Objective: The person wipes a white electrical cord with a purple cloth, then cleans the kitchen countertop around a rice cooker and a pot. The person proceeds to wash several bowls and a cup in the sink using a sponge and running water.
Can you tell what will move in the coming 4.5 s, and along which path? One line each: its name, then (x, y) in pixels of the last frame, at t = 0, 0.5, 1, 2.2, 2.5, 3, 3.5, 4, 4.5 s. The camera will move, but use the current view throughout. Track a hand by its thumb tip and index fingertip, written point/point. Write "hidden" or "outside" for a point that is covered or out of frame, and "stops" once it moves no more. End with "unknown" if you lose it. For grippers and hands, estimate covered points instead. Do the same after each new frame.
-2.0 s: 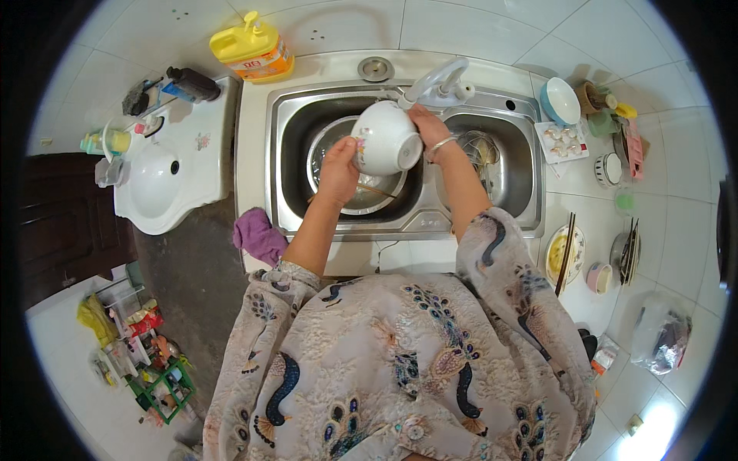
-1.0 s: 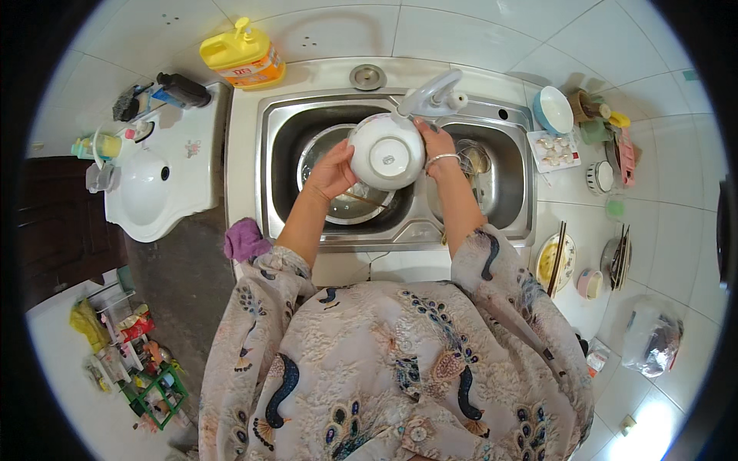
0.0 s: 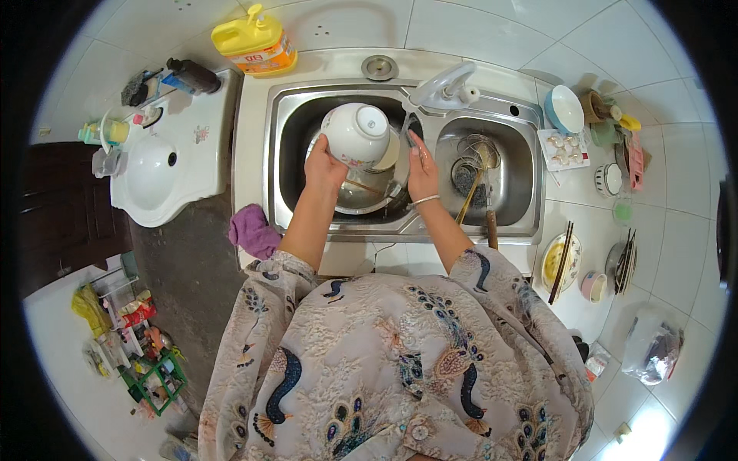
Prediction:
large white floral bowl: (355, 135) (371, 126) (385, 136) (395, 136) (375, 140) (391, 125) (385, 128) (374, 127) (389, 131)
gray scouring sponge cloth: (413, 127) (374, 120) (390, 96) (435, 157) (367, 113) (423, 152) (388, 140) (357, 153) (366, 153)
left hand: (321, 136)/(332, 126) (342, 131)/(355, 121) (360, 127)/(368, 124) (355, 131)/(371, 122) (366, 131)/(372, 126) (351, 123)/(364, 115) (378, 124)/(365, 121) (346, 122)/(359, 121) (365, 128)/(372, 127)
right hand: (406, 151)/(405, 135) (379, 142)/(375, 125) (389, 106)/(385, 93) (434, 122)/(427, 119) (372, 133)/(364, 119) (429, 114)/(410, 113) (387, 139)/(390, 126) (361, 161)/(355, 148) (378, 172)/(368, 158)

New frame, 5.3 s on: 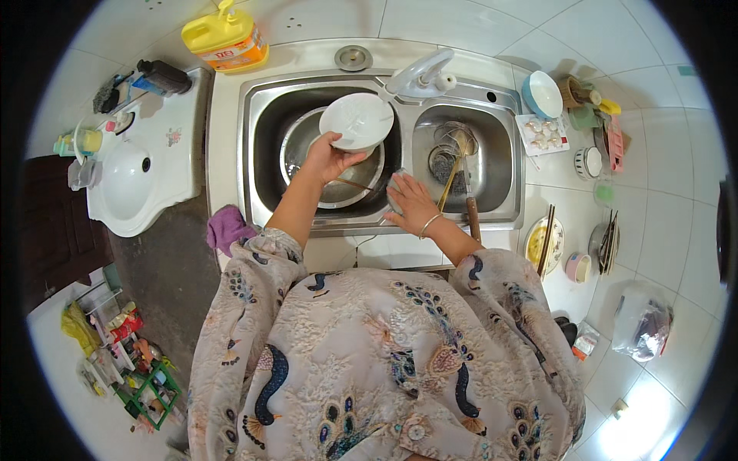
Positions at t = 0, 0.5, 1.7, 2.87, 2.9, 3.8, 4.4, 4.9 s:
large white floral bowl: (356, 122) (366, 122) (440, 133) (543, 90) (541, 88) (549, 91) stops
gray scouring sponge cloth: (397, 191) (408, 193) (408, 193) (408, 193) (408, 193) (394, 182) (408, 129) (403, 134)
left hand: (342, 132)/(354, 135) (344, 137)/(339, 106) (403, 144)/(405, 120) (517, 71)/(514, 66) (516, 70)/(514, 65) (378, 189)/(377, 185) (332, 142)/(329, 142) (332, 142)/(326, 122)
right hand: (391, 209)/(392, 185) (396, 132)/(399, 119) (460, 150)/(462, 135) (552, 103)/(554, 104) (552, 102)/(555, 103) (410, 191)/(410, 185) (421, 141)/(431, 130) (416, 132)/(415, 128)

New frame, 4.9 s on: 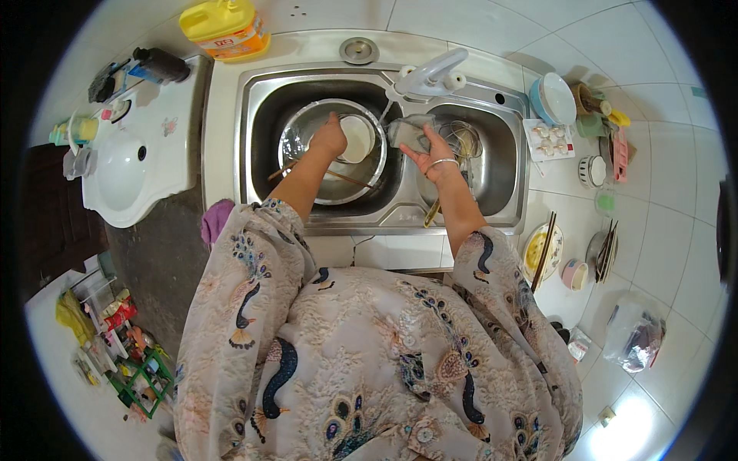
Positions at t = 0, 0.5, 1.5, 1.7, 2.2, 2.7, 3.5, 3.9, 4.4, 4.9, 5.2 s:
gray scouring sponge cloth: (409, 133) (354, 142) (349, 137) (359, 145) (402, 95) (370, 86) (412, 114) (410, 104) (348, 98) (360, 91) (364, 93)
small white bowl with blue stripes: (353, 138) (359, 125) (356, 119) (359, 129) (377, 113) (367, 121) (377, 112) (391, 124) (350, 109) (360, 124) (354, 109)
left hand: (335, 136)/(330, 115) (343, 117)/(347, 116) (343, 113)/(345, 110) (342, 113)/(351, 115) (360, 109)/(369, 100) (360, 105)/(370, 105) (350, 101)/(363, 94) (374, 96)/(384, 90) (351, 111)/(353, 104) (345, 110)/(354, 109) (334, 106)/(343, 101)
right hand: (422, 132)/(421, 127) (362, 164)/(354, 151) (351, 150)/(347, 141) (370, 154)/(365, 146) (396, 98)/(395, 91) (373, 104)/(366, 94) (405, 101)/(399, 97) (404, 106)/(399, 99) (353, 116)/(348, 103) (361, 102)/(361, 94) (355, 107)/(362, 89)

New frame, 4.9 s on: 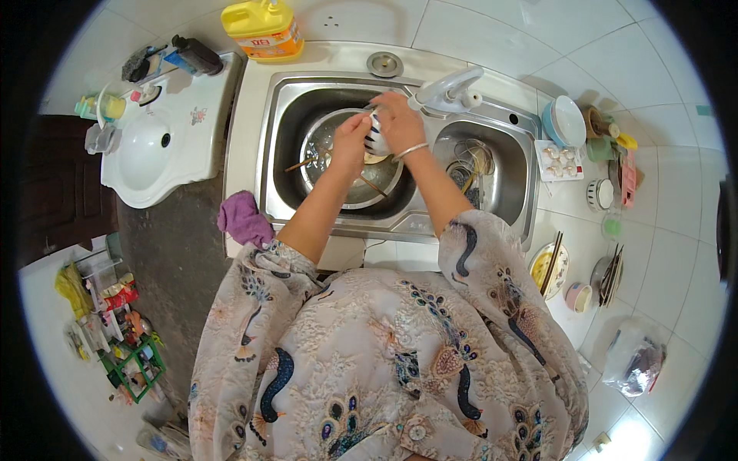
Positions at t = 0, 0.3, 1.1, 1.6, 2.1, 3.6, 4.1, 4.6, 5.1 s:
gray scouring sponge cloth: (382, 101) (385, 101) (434, 119) (428, 110) (410, 107) (392, 141) (412, 143) (418, 179) (418, 191)
small white bowl with blue stripes: (379, 131) (374, 118) (401, 120) (405, 120) (380, 117) (392, 138) (392, 138) (392, 122) (404, 121)
left hand: (367, 118)/(375, 118) (357, 114)/(365, 110) (374, 109)/(393, 106) (385, 116)/(391, 109) (350, 117)/(361, 110) (378, 122)/(383, 125) (376, 131)/(379, 134) (376, 129)/(379, 130) (385, 130)/(388, 101)
right hand: (381, 112)/(382, 105) (376, 116)/(384, 100) (424, 110)/(422, 109) (424, 105)/(421, 100) (397, 109)/(398, 96) (401, 164)/(397, 152) (426, 152)/(422, 141) (415, 180)/(422, 163) (424, 130)/(425, 121)

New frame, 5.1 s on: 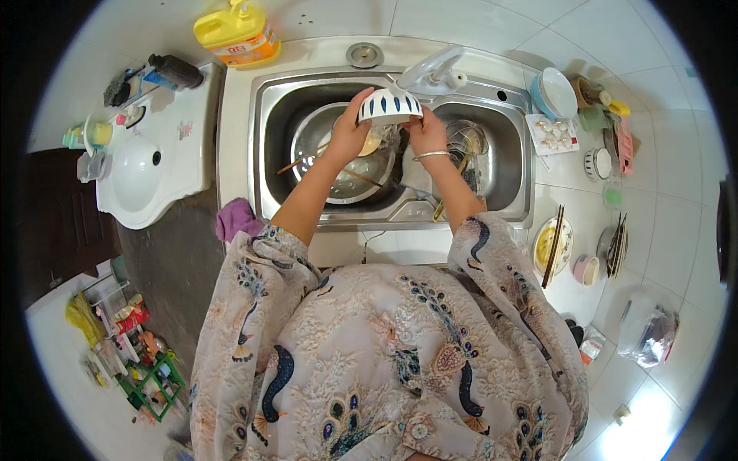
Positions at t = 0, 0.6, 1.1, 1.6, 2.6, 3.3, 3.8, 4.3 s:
gray scouring sponge cloth: (415, 173) (415, 173) (415, 173) hidden hidden (426, 165) (408, 151) (377, 145)
small white bowl with blue stripes: (389, 108) (380, 115) (422, 146) (560, 164) (615, 174) (614, 180) stops
left hand: (372, 120)/(372, 90) (352, 121)/(357, 101) (387, 139)/(397, 120) (525, 149)/(534, 134) (574, 163)/(574, 152) (359, 140)/(343, 134) (351, 134)/(347, 120) (350, 133)/(352, 138)
right hand: (412, 116)/(412, 106) (402, 118)/(403, 102) (438, 152)/(440, 140) (545, 168)/(551, 157) (610, 180)/(610, 175) (428, 183)/(431, 159) (413, 158)/(412, 142) (386, 162)/(380, 151)

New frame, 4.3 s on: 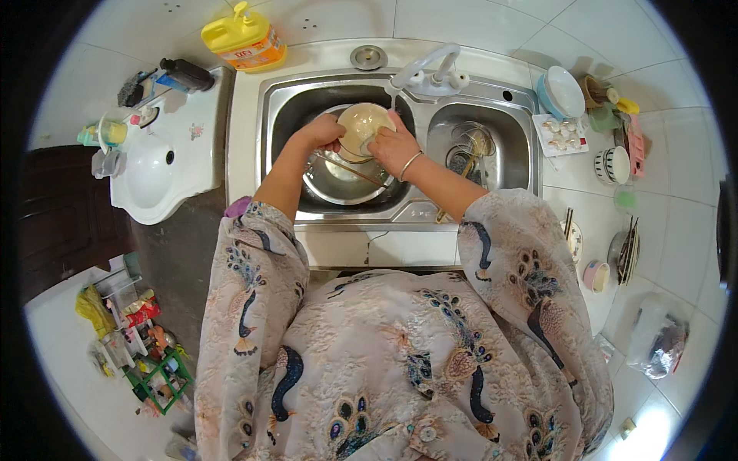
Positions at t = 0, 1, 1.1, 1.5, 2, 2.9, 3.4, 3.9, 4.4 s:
gray scouring sponge cloth: (370, 143) (355, 151) (355, 159) (362, 152) (423, 118) (365, 101) (388, 91) (379, 105) (404, 102)
cream bowl with tan interior: (364, 130) (365, 132) (366, 135) (367, 130) (391, 118) (380, 126) (387, 127) (367, 123) (376, 119)
left hand: (343, 132)/(345, 137) (346, 126)/(347, 125) (350, 132)/(352, 130) (348, 127)/(350, 129) (355, 111)/(376, 105) (372, 117)/(380, 115) (369, 120)/(377, 117) (348, 126)/(354, 120) (348, 122)/(354, 116)
right hand: (377, 158)/(371, 148) (361, 160)/(354, 150) (362, 166)/(354, 156) (370, 163)/(361, 151) (416, 95)/(404, 97) (376, 113)/(373, 101) (379, 107)/(379, 100) (377, 132)/(375, 112) (399, 104)/(392, 96)

